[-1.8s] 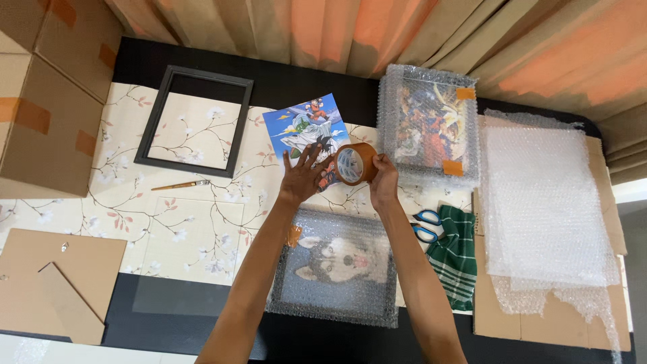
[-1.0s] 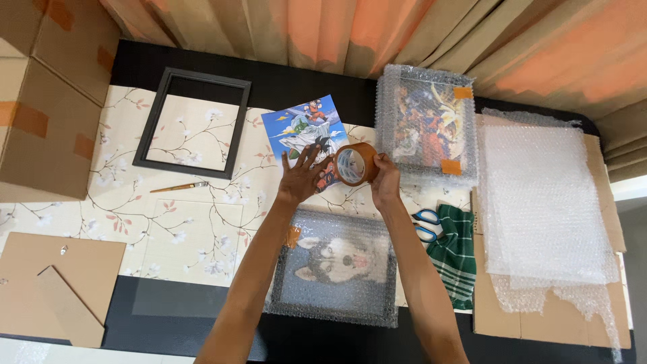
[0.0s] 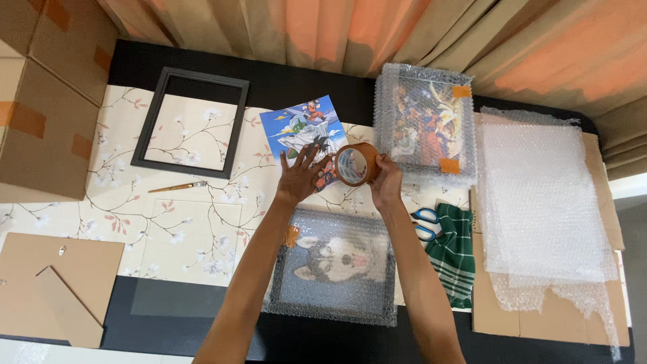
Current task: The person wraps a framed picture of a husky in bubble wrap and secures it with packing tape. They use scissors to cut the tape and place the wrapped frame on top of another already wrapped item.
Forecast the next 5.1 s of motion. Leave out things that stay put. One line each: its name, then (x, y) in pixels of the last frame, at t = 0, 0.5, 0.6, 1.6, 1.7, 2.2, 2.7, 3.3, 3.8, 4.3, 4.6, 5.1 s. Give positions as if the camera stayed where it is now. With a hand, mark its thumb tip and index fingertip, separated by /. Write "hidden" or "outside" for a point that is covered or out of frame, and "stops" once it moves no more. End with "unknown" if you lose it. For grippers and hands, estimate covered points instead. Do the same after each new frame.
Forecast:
brown packing tape roll: (357, 165) (359, 165) (360, 165) (370, 165) (372, 166) (385, 167) (387, 172) (379, 204) (383, 232) (384, 267) (376, 273) (373, 268)
anime picture print: (305, 142) (305, 142) (305, 142) (305, 145) (305, 145) (313, 144) (317, 133) stops
left hand: (323, 172)/(331, 156) (323, 173)/(331, 157) (323, 173)/(331, 157) (323, 174)/(332, 157) (321, 175)/(331, 158) (321, 180)/(310, 154) (337, 172)/(345, 170) (371, 220)/(372, 217) (384, 251)/(386, 236) (385, 269)/(397, 264) (391, 282)/(409, 261) (369, 260)/(378, 246)
right hand: (378, 155)/(377, 162) (380, 156)/(380, 164) (380, 156)/(381, 164) (391, 157)/(392, 163) (394, 157)/(394, 164) (414, 161)/(408, 163) (400, 188)/(405, 187) (378, 231)/(372, 216) (375, 252)/(375, 250) (375, 274)/(375, 270) (375, 267)/(374, 269) (370, 271)/(372, 269)

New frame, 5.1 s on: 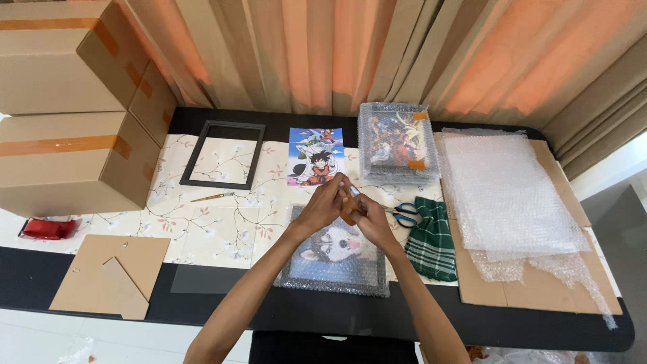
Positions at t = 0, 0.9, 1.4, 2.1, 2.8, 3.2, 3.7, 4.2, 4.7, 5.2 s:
brown packing tape roll: (350, 208) (363, 219) (368, 226) (374, 242) (410, 249) (413, 245) (414, 241) (410, 235) stops
blue-handled scissors: (400, 213) (400, 213) (400, 213) (400, 213) (400, 213) (397, 208) (402, 205) (459, 228) (457, 233) (451, 229)
left hand: (346, 201)/(350, 189) (330, 204)/(332, 186) (341, 210)/(339, 211) (351, 219)/(348, 215) (402, 232)/(416, 228) (405, 230)/(412, 228) (421, 229)/(416, 227) (415, 220)/(417, 218) (416, 222)/(419, 218) (422, 222)/(423, 221)
right hand: (348, 212)/(350, 212) (373, 224)/(362, 215) (377, 230)/(367, 217) (372, 242)/(383, 249) (419, 258)/(418, 259) (409, 216)/(408, 204) (411, 214)/(412, 202) (460, 249)/(468, 233) (466, 247)/(466, 229) (451, 246)/(456, 226)

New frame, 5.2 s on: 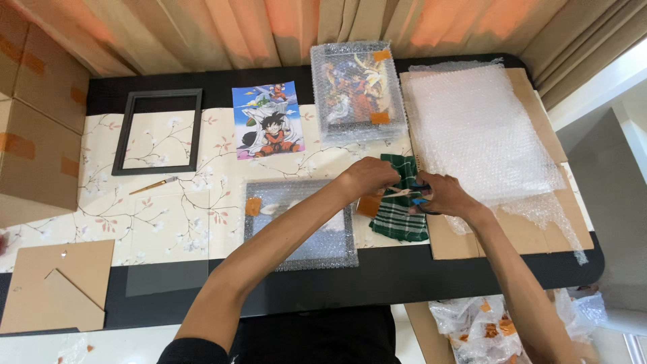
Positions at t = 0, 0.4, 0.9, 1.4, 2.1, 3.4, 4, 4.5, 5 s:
brown packing tape roll: (369, 204) (370, 206) (371, 206) (371, 206) (371, 206) (366, 185) (377, 179) (410, 204) (408, 205)
blue-handled scissors: (410, 193) (403, 195) (401, 197) (400, 198) (400, 197) (442, 166) stops
cut piece of brown tape: hidden hidden hidden hidden hidden (327, 176) (320, 182) (321, 186) (320, 198)
left hand: (382, 185)/(382, 185) (383, 187)/(383, 185) (384, 188)/(385, 186) (383, 190)/(385, 186) (386, 191)/(387, 189) (322, 172)/(322, 170) (314, 178)/(313, 178) (315, 181)/(315, 181) (315, 194)/(314, 178)
right hand: (411, 212)/(416, 188) (404, 210)/(408, 192) (404, 208)/(407, 193) (407, 208)/(410, 196) (399, 216)/(406, 196) (444, 182)/(452, 179) (376, 183)/(384, 194) (399, 220)/(407, 218) (316, 193)/(320, 200)

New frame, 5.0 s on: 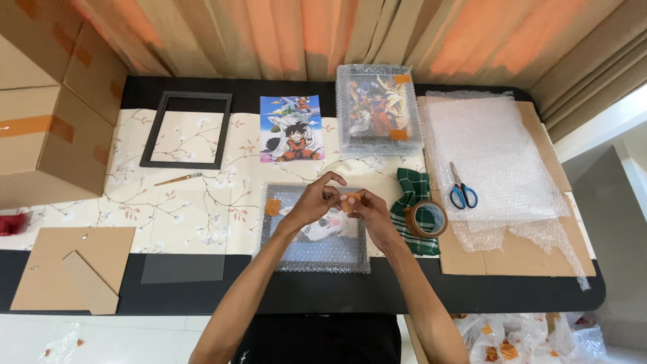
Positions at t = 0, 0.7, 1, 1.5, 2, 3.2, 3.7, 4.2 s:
cut piece of brown tape: (350, 201) (369, 204) (363, 211) (351, 215) (354, 213) (348, 205) (350, 209) (351, 214)
left hand: (346, 197)/(346, 183) (336, 220)/(341, 216) (368, 217)/(367, 216) (347, 221)/(343, 218) (354, 219)/(351, 215) (338, 221)/(345, 212) stops
right hand: (347, 197)/(349, 203) (367, 200)/(371, 206) (364, 206)/(367, 215) (363, 213)/(362, 200) (354, 215)/(357, 216) (354, 204)/(349, 205) (359, 209)/(355, 212) (357, 221)/(360, 220)

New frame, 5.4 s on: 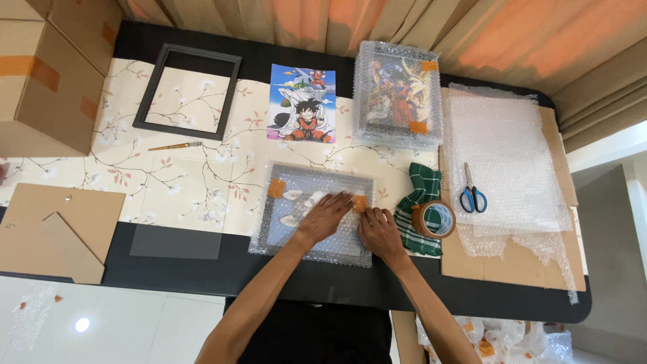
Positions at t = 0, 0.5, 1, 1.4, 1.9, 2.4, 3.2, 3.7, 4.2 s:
bubble-wrapped framed husky picture: (314, 214) (314, 214) (314, 214) (313, 216) (316, 217) (349, 163) (410, 81) (401, 84) (401, 86)
cut piece of brown tape: (359, 203) (361, 204) (359, 206) (355, 221) (352, 240) (372, 210) (426, 115) (418, 118) (417, 121)
left hand: (339, 218)/(352, 204) (349, 220)/(358, 206) (340, 252)/(348, 244) (297, 254)/(304, 270) (286, 227)/(276, 230) (317, 177)/(301, 152) (374, 91)/(365, 78) (369, 95)/(360, 84) (367, 100)/(360, 87)
right hand: (358, 222)/(363, 214) (362, 221)/(362, 210) (362, 208)/(362, 198) (338, 183)/(341, 170) (353, 204)/(361, 209) (396, 171)/(398, 179) (454, 93)/(454, 95) (445, 96)/(446, 99) (442, 103)/(447, 103)

